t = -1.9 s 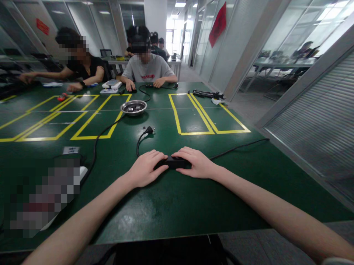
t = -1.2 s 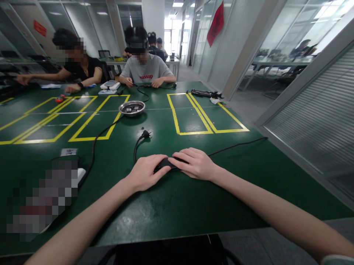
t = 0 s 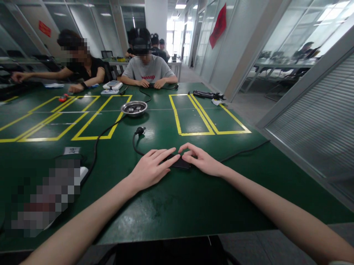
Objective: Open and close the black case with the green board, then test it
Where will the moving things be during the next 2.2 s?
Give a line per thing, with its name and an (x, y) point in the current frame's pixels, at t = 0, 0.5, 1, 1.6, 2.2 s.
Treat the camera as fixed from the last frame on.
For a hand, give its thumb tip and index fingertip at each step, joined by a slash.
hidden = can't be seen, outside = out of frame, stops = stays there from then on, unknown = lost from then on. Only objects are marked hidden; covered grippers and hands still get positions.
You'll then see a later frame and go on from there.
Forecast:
black plastic case lid: (180, 162) (175, 164) (174, 168) (177, 160) (229, 119)
black plastic case base: (181, 167) (175, 170) (174, 174) (177, 166) (232, 123)
left hand: (169, 168)/(180, 156) (172, 171)/(172, 161) (175, 174)/(174, 163) (172, 168)/(176, 154) (169, 168)/(171, 167)
right hand: (181, 157)/(177, 156) (179, 174)/(177, 163) (176, 174)/(175, 170) (181, 164)/(183, 161) (224, 120)/(232, 122)

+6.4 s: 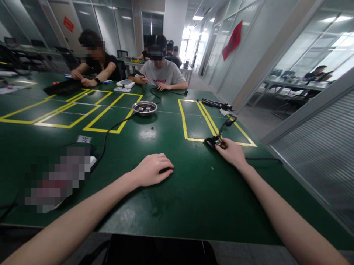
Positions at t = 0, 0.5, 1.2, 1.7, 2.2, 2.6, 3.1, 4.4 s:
black plastic case lid: (215, 139) (168, 178) (175, 161) (179, 155) stops
black plastic case base: (210, 144) (177, 179) stops
green circuit board with power cord: (220, 144) (179, 187) (181, 167) (175, 171) (175, 167) (175, 165) (174, 162) (174, 175)
left hand: (172, 171)/(174, 171) (178, 194)/(166, 182) (173, 186)/(173, 164) (173, 180)/(174, 166) (168, 167)/(168, 166) (166, 163)/(165, 165) (165, 161)/(165, 163) (168, 175)/(163, 176)
right hand: (216, 146)/(217, 143) (178, 193)/(169, 187) (188, 169)/(186, 166) (179, 175)/(176, 166) (179, 172)/(175, 164) (180, 172)/(173, 162) (187, 164)/(184, 161) (181, 181)/(182, 178)

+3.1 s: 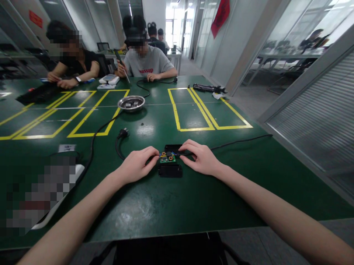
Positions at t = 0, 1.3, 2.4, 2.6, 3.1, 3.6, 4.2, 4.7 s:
black plastic case lid: (173, 148) (173, 148) (173, 148) (173, 148) (173, 153) (170, 159) stops
green circuit board with power cord: (168, 158) (169, 171) stops
left hand: (158, 158)/(158, 159) (162, 172)/(157, 174) (165, 174)/(156, 175) (167, 176)/(159, 173) (165, 164)/(164, 160) (164, 181)/(161, 160) (163, 177)/(163, 156) (163, 177)/(164, 157)
right hand: (181, 157)/(178, 154) (177, 175)/(178, 172) (177, 174)/(182, 173) (176, 175)/(180, 172) (177, 156)/(177, 152) (175, 160)/(173, 155) stops

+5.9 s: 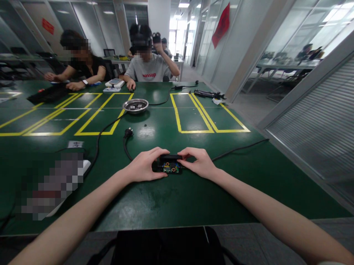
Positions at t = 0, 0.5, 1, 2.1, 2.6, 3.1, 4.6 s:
black plastic case lid: (170, 158) (170, 159) (172, 164) (170, 165) (168, 160) (168, 163) (172, 166)
black plastic case base: (171, 172) (172, 172) (173, 171) (170, 170) (168, 165) (168, 168) (172, 171)
left hand: (165, 174)/(170, 155) (165, 174)/(169, 159) (168, 170)/(168, 165) (174, 172)/(170, 164) (173, 165)/(168, 161) (173, 173)/(164, 165) (171, 175)/(160, 170)
right hand: (178, 160)/(176, 158) (178, 161)/(177, 161) (181, 168)/(178, 165) (175, 172)/(174, 169) (178, 165)/(172, 166) (174, 169)/(170, 161) (173, 175)/(179, 168)

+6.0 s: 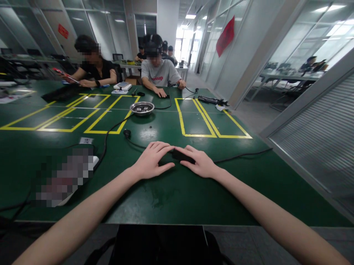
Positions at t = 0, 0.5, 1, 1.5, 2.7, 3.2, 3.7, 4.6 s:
black plastic case lid: (181, 155) (225, 129) (224, 131) (230, 131) (233, 130) (216, 134) (177, 157) (176, 151)
black plastic case base: (180, 160) (224, 133) (223, 135) (226, 134) (229, 135) (211, 139) (181, 170) (180, 170)
green circuit board with power cord: hidden hidden hidden hidden (231, 132) (218, 138) (179, 167) (178, 164)
left hand: (174, 164)/(175, 151) (173, 166)/(175, 161) (173, 167)/(176, 161) (173, 168)/(178, 160) (173, 168)/(178, 161) (173, 168)/(177, 162) (176, 171)/(176, 164) (173, 166)/(173, 162)
right hand: (181, 161)/(173, 148) (221, 129)/(225, 122) (219, 133)/(222, 126) (223, 135)/(229, 128) (224, 133)/(230, 131) (212, 139)/(213, 136) (178, 173)/(172, 164) (178, 172)/(174, 160)

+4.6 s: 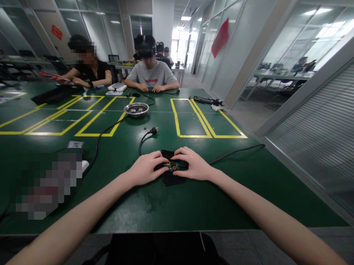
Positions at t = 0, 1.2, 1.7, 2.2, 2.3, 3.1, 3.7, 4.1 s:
green circuit board with power cord: (173, 166) (171, 164) (171, 161) (172, 174) (172, 173) (169, 171) stops
left hand: (168, 168)/(168, 164) (164, 164)/(168, 163) (163, 159)/(164, 159) (165, 173)/(163, 176) (164, 173)/(163, 175) (161, 170)/(160, 172) stops
right hand: (173, 174)/(170, 162) (172, 169)/(172, 162) (184, 162)/(185, 163) (182, 174)/(185, 176) (182, 173)/(184, 174) (180, 171)/(182, 172) (178, 164)/(184, 169) (178, 166)/(185, 170)

